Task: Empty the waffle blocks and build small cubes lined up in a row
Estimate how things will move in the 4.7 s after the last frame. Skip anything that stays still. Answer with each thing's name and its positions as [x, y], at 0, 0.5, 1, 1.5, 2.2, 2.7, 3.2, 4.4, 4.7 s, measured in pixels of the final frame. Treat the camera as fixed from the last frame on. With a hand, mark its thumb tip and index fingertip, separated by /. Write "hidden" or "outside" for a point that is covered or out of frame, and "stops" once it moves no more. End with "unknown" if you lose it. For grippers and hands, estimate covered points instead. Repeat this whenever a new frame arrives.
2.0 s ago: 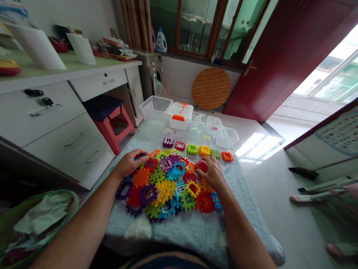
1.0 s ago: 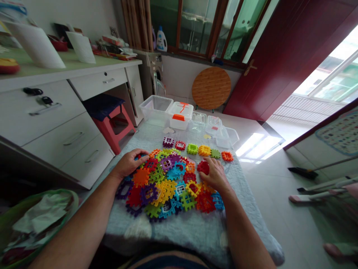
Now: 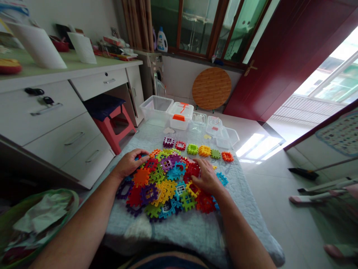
red waffle block: [194, 170] [193, 170] [194, 171] [185, 142] [180, 144] stops
pale lime waffle block: hidden hidden hidden hidden hidden hidden [170, 150] [192, 163] [192, 167]
right hand: [195, 176]/[192, 161] [193, 176]/[191, 161] [194, 177]/[192, 162] [183, 147]/[184, 135] [180, 150]/[179, 139] [185, 154]/[183, 146] [170, 152]/[166, 148] [197, 164]/[192, 161] [199, 161]/[195, 160]

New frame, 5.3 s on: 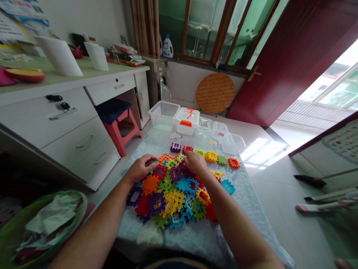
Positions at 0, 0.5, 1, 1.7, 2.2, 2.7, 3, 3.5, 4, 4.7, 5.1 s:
lime green waffle block: [181, 158] [179, 160] [194, 157] [201, 174] [201, 174] [201, 173] [204, 170] [198, 152] stops
pale lime waffle block: [201, 173] [201, 173] [201, 173] [202, 175] [202, 176] [202, 176] [204, 172] [198, 155] [198, 155] hidden hidden
left hand: [158, 163]/[158, 161] [159, 163]/[158, 162] [158, 163]/[158, 161] [159, 164]/[158, 162] [159, 164]/[158, 161] [159, 164]/[159, 161] [159, 164]/[159, 162] [159, 164]/[158, 162] [159, 164]/[158, 162] [160, 163]/[159, 161] [164, 158]/[164, 155]
right hand: [187, 158]/[185, 160] [180, 162]/[182, 162] [197, 155]/[198, 155] [206, 172]/[208, 174] [200, 179]/[202, 172] [200, 179]/[201, 172] [202, 175]/[203, 165] [199, 158]/[200, 150] [198, 159]/[198, 151] [216, 172]/[214, 168] [216, 171]/[213, 170]

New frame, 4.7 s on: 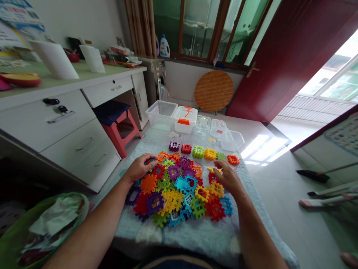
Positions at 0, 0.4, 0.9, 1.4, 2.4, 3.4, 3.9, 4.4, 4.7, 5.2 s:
solid orange waffle block: hidden hidden hidden hidden [180, 153] [189, 175] stops
orange window waffle block: [162, 157] [163, 157] [166, 153] [173, 166] [175, 172] stops
red window waffle block: hidden hidden hidden hidden hidden [190, 165] [184, 162] [198, 159] [196, 167] hidden
left hand: [158, 162]/[158, 160] [162, 157]/[162, 154] [163, 154]/[164, 154] [170, 168]/[173, 166] [179, 159]/[182, 156] [161, 159]/[160, 159] [154, 157]/[154, 158] stops
right hand: [215, 169]/[213, 165] [215, 168]/[212, 167] [215, 168]/[212, 167] [215, 169]/[212, 169] [216, 169]/[212, 169] [200, 174]/[196, 172] [182, 167]/[179, 165] [202, 162]/[200, 160] [199, 172]/[197, 168] [187, 181]/[190, 172]

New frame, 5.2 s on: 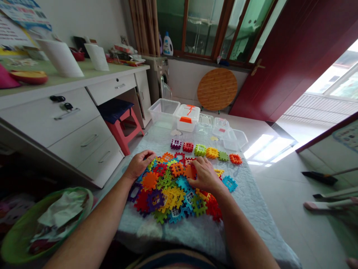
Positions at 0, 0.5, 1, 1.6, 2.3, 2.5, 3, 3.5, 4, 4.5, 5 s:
solid orange waffle block: [190, 172] [189, 170] [190, 170] [188, 172] [184, 169] [178, 170] [178, 169] [178, 169] [181, 168] [188, 168] [191, 173]
orange window waffle block: [177, 170] [177, 170] [177, 170] [177, 170] [177, 170] [177, 170] [177, 171] [177, 171] [179, 169] [185, 168] [188, 174]
right hand: [189, 178]/[192, 170] [190, 176]/[189, 166] [190, 172]/[190, 169] [187, 177]/[190, 170] [183, 176]/[181, 164] [179, 175]/[174, 162] [180, 175]/[176, 165] [177, 177]/[174, 162] [183, 176]/[179, 163] [187, 176]/[185, 164] [191, 182]/[190, 169]

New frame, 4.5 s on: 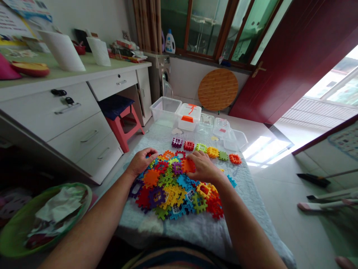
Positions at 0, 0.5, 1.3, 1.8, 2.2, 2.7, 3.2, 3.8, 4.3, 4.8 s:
solid orange waffle block: [189, 166] [192, 172] [206, 165] [237, 157] stops
orange window waffle block: [186, 167] [189, 172] [203, 165] hidden hidden hidden hidden hidden hidden hidden
right hand: [188, 174]/[186, 162] [191, 180]/[191, 167] [205, 172]/[203, 162] [237, 162]/[234, 154] [236, 164]/[233, 152] [222, 159]/[219, 153] [217, 157]/[217, 150] [223, 157]/[224, 150] [228, 173]/[224, 170] [223, 175]/[219, 172]

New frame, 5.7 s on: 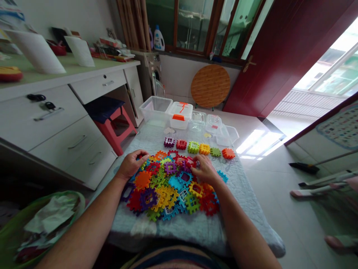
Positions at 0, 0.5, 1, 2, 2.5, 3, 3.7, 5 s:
red window waffle block: [191, 163] [189, 169] [188, 169] [189, 168] [187, 168] [183, 171] [186, 171] [182, 143]
red frame waffle block: [173, 154] [173, 154] [173, 154] [175, 148] [178, 158] [182, 168] [186, 169] [182, 141]
left hand: [149, 156]/[148, 156] [149, 156]/[149, 157] [162, 156]/[163, 153] [172, 149]/[174, 149] [182, 165]/[185, 165] [181, 178]/[186, 165] [182, 176]/[189, 169] [180, 149]/[181, 141]
right hand: [192, 169]/[192, 164] [190, 176]/[187, 163] [200, 167]/[196, 163] [193, 174]/[191, 165] [193, 173]/[190, 162] [200, 167]/[196, 161] [211, 160]/[208, 158] [211, 160]/[209, 158]

